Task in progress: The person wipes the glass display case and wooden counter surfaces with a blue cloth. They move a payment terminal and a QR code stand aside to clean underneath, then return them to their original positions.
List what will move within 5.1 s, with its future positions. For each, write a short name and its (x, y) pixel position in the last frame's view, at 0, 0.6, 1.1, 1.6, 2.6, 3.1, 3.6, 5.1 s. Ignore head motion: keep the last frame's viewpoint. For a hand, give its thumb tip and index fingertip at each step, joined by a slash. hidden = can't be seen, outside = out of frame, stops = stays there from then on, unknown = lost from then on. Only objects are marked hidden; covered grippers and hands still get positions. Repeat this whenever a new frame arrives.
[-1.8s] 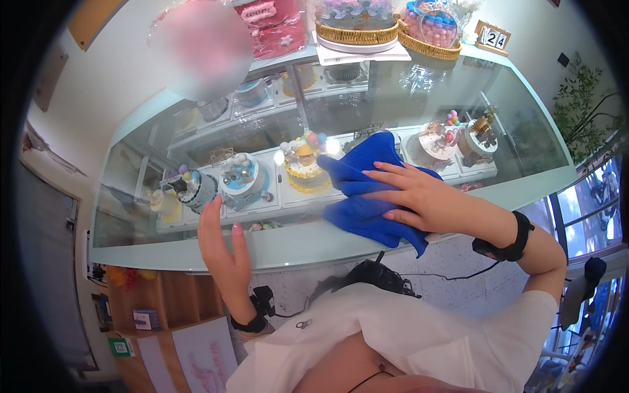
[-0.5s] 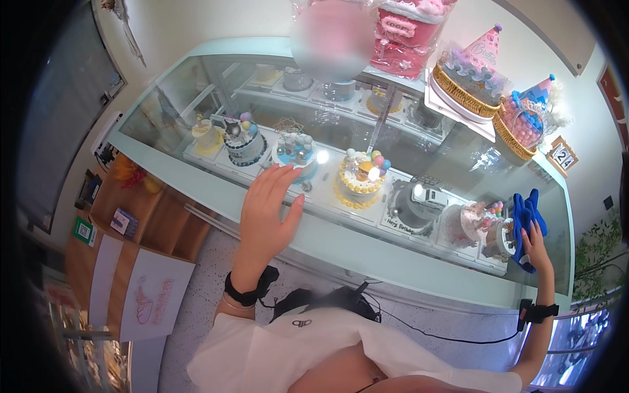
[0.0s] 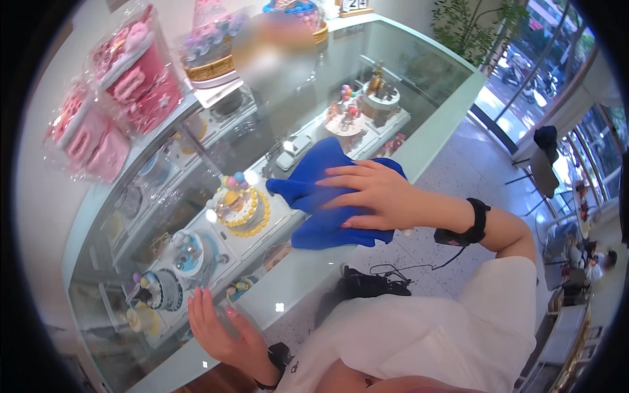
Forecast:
blue cloth: (334, 195) (445, 82) (460, 71) (364, 44) (466, 68) (470, 92) (481, 104) (326, 215)
left hand: (224, 310)/(204, 292) (199, 317)/(181, 307) (385, 181)/(368, 156) (372, 177)/(352, 154) (366, 160)/(342, 147) (351, 150)/(324, 137) (358, 145)/(340, 139) outside
right hand: (347, 225)/(330, 206) (446, 87)/(443, 79) (463, 76)/(458, 70) (363, 46)/(353, 40) (444, 56)/(441, 52) (468, 84)/(464, 78) (489, 101)/(484, 92) (322, 227)/(315, 214)

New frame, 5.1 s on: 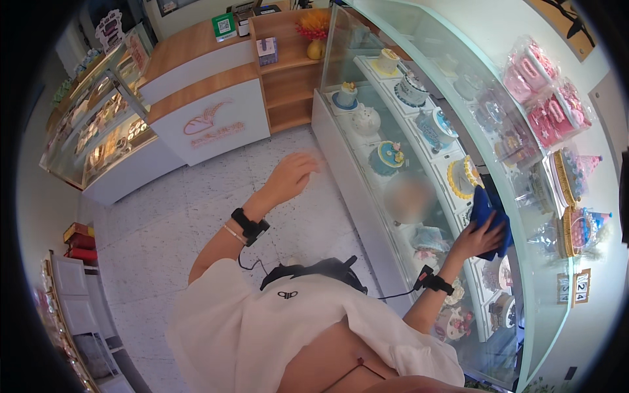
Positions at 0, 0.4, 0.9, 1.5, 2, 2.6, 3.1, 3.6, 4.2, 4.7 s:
blue cloth: (488, 222) (447, 129) (359, 33) (349, 14) (341, 60) (339, 92) (382, 39) (339, 125) (430, 67) (350, 149)
left hand: (306, 176)/(317, 173) (246, 178)/(253, 175) (241, 140)/(246, 139) (276, 103)/(281, 102) (260, 129)/(265, 128) (269, 127)/(273, 126) (236, 149)/(239, 150) (236, 137)/(239, 136) (263, 136)/(267, 135) (261, 150)/(264, 150)
right hand: (476, 220)/(495, 212) (435, 132)/(439, 107) (363, 32)/(356, 22) (345, 24)/(336, 13) (334, 71)/(331, 60) (339, 96)/(335, 90) (379, 49)/(378, 39) (338, 127)/(337, 121) (425, 77)/(423, 64) (352, 157)/(351, 149)

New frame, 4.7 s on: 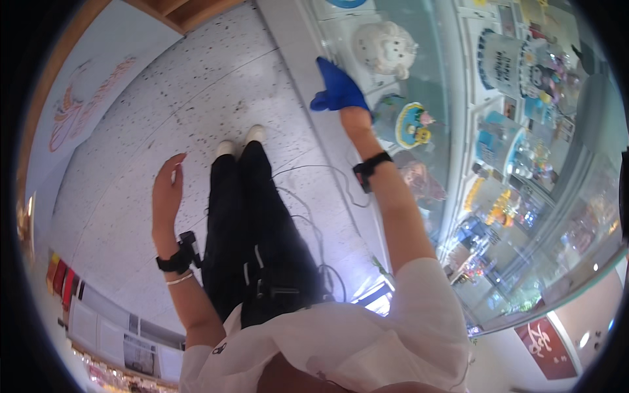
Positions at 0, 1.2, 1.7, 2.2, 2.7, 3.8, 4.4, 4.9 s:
blue cloth: (339, 88) (356, 138) (513, 242) (383, 171) (474, 243) (464, 309) (382, 222) (455, 312)
left hand: (178, 166)/(183, 156) (208, 183)/(212, 175) (232, 196)/(235, 186) (255, 227)/(256, 219) (253, 238)/(255, 229) (305, 257)/(306, 251) (304, 273)/(305, 267) (326, 278)/(327, 272)
right hand: (343, 105)/(341, 88) (359, 154)/(360, 141) (496, 246)/(509, 241) (388, 193)/(387, 188) (467, 261)/(473, 258) (462, 308)/(471, 311) (381, 228)/(379, 219) (449, 309)/(454, 309)

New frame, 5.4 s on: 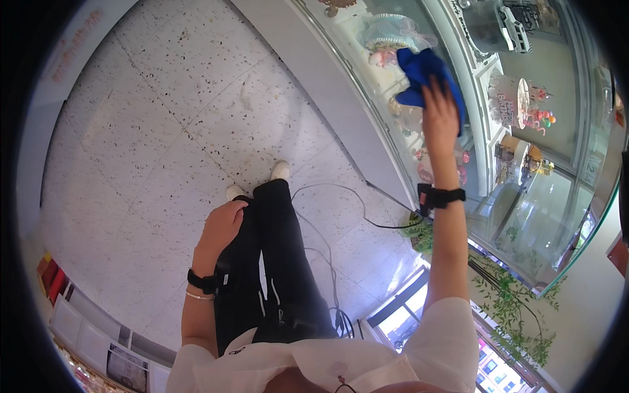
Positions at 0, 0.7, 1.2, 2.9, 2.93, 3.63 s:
blue cloth: (430, 86) (555, 171) (395, 150) (547, 272) (547, 271) (430, 223)
left hand: (241, 210)/(245, 204) (296, 212)/(297, 205) (299, 226)/(300, 219) (322, 234)/(325, 227) stops
right hand: (432, 109)/(427, 88) (545, 192)/(551, 177) (398, 162)/(391, 149) (531, 269)/(538, 269) (535, 269)/(542, 272) (428, 227)/(427, 221)

